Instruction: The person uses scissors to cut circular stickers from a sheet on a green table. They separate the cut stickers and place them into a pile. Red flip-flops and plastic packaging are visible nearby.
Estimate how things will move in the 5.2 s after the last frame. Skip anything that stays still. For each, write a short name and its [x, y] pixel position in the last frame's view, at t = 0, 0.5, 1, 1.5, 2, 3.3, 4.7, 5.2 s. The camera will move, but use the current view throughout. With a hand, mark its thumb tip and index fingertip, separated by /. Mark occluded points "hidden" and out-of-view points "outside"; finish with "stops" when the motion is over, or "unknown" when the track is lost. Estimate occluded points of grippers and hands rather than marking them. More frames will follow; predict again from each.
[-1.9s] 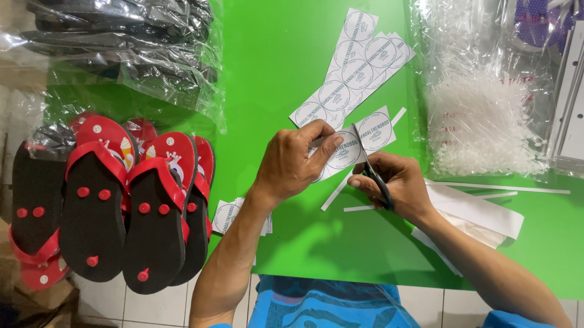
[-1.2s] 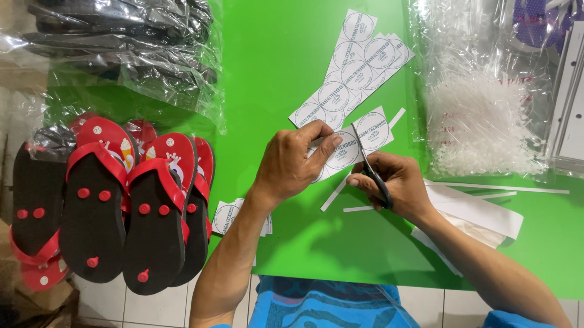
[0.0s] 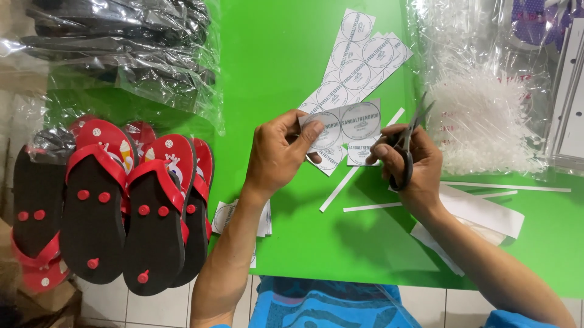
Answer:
black-handled scissors: [405, 144] [364, 174] [368, 171] [368, 169] [369, 169] [370, 168] stops
strip of round-logo stickers: [339, 126] [341, 109] [354, 123] [355, 123] [355, 123] [355, 123] [357, 126] [359, 128]
left hand: [322, 127]/[321, 135] [321, 120]/[323, 124] [334, 130]/[337, 128] [335, 132]/[337, 130] [335, 132]/[337, 130] [334, 132]/[336, 128] [336, 136]/[340, 130] [340, 137]/[343, 130]
right hand: [376, 148]/[386, 133] [346, 188]/[349, 170] [349, 185]/[351, 168] [352, 185]/[352, 169] [352, 184]/[354, 169] stops

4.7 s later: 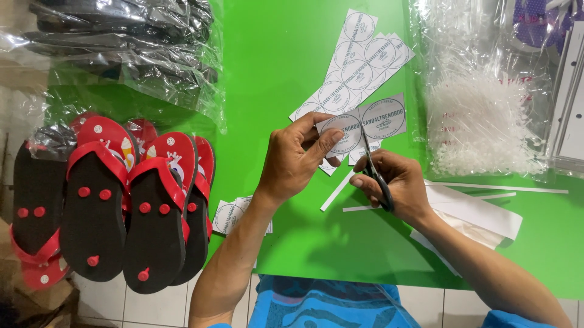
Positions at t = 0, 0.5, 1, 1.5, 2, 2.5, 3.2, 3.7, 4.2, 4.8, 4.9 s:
black-handled scissors: [371, 166] [372, 164] [372, 164] [375, 165] [376, 165] [376, 165] [377, 164] [374, 163] [392, 153] [400, 149] [400, 149]
strip of round-logo stickers: [360, 126] [362, 127] [363, 127] [365, 131] [365, 133] [366, 134] [367, 136] [362, 138] [344, 146] [340, 149] [340, 149]
left hand: [339, 135]/[343, 129] [343, 136]/[346, 129] [343, 136]/[346, 129] [346, 140]/[350, 133] [347, 141]/[350, 134] [349, 142]/[352, 134] [349, 145]/[352, 136] [347, 144]/[350, 135] [342, 146]/[335, 148] [318, 124]/[295, 101] [317, 124]/[298, 103]
right hand: [352, 180]/[357, 169] [352, 179]/[358, 169] [352, 178]/[357, 167] [355, 179]/[360, 170] [354, 178]/[360, 169] [355, 178]/[360, 169] [355, 176]/[361, 167] [355, 175]/[359, 168] [370, 156]/[372, 150] [376, 151]/[379, 143] [376, 151]/[379, 142]

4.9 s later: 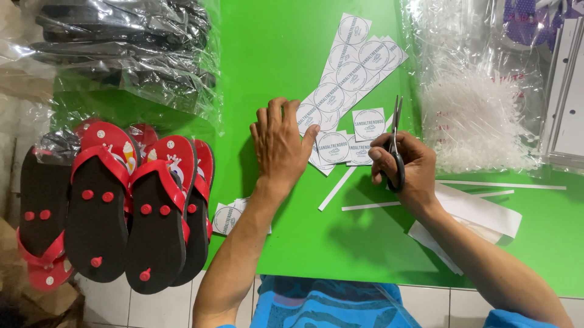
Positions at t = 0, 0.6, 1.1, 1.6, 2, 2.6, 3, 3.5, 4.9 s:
black-handled scissors: [394, 148] [412, 131] [425, 134] [381, 162] [356, 179] stops
strip of round-logo stickers: [341, 67] [342, 92] [364, 143] [329, 129] [311, 130] [327, 139] stops
left hand: [314, 126]/[295, 105] [321, 124]/[317, 123] [348, 170]/[337, 154] [310, 124]/[313, 128] [306, 118]/[299, 127] [325, 129]/[317, 136] stops
right hand: [370, 150]/[374, 142] [386, 137]/[393, 122] [389, 135]/[407, 123] [350, 173]/[361, 152] [341, 197]/[342, 180] [344, 197]/[345, 179] stops

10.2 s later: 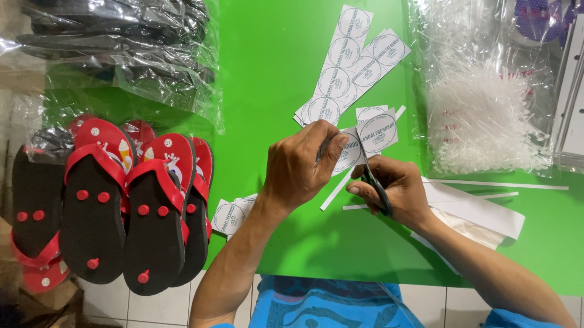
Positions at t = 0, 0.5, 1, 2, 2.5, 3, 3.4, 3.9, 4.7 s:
black-handled scissors: [370, 173] [370, 173] [370, 173] [412, 146] [361, 180] stops
strip of round-logo stickers: [343, 150] [344, 151] [345, 151] [343, 149] [321, 126] [336, 140] stops
left hand: [342, 137]/[334, 146] [345, 139]/[335, 148] [343, 139]/[336, 147] [334, 137]/[326, 141] [306, 116]/[306, 129] [331, 128]/[324, 141] stops
right hand: [349, 187]/[354, 177] [350, 189]/[355, 177] [350, 187]/[355, 177] [381, 146]/[394, 134] [347, 199]/[348, 177] [347, 201]/[347, 181] stops

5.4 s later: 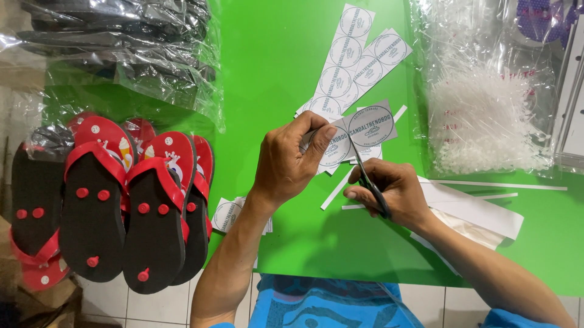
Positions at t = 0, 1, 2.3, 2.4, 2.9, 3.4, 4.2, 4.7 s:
black-handled scissors: [365, 176] [366, 176] [368, 174] [368, 174] [370, 174] [371, 174] [370, 173] [384, 164]
strip of round-logo stickers: [338, 140] [339, 143] [342, 148] [342, 148] [345, 150] [346, 151] [345, 151] [346, 158]
left hand: [332, 130]/[326, 141] [335, 131]/[330, 142] [341, 135]/[335, 145] [341, 135]/[335, 145] [344, 137]/[338, 148] [346, 137]/[339, 149] [344, 135]/[338, 146] [349, 141]/[342, 148]
right hand: [346, 193]/[351, 182] [346, 192]/[351, 181] [348, 189]/[352, 178] [348, 188]/[352, 179] [351, 190]/[354, 179] [352, 189]/[356, 178] [349, 187]/[354, 177] [354, 175]/[365, 150]

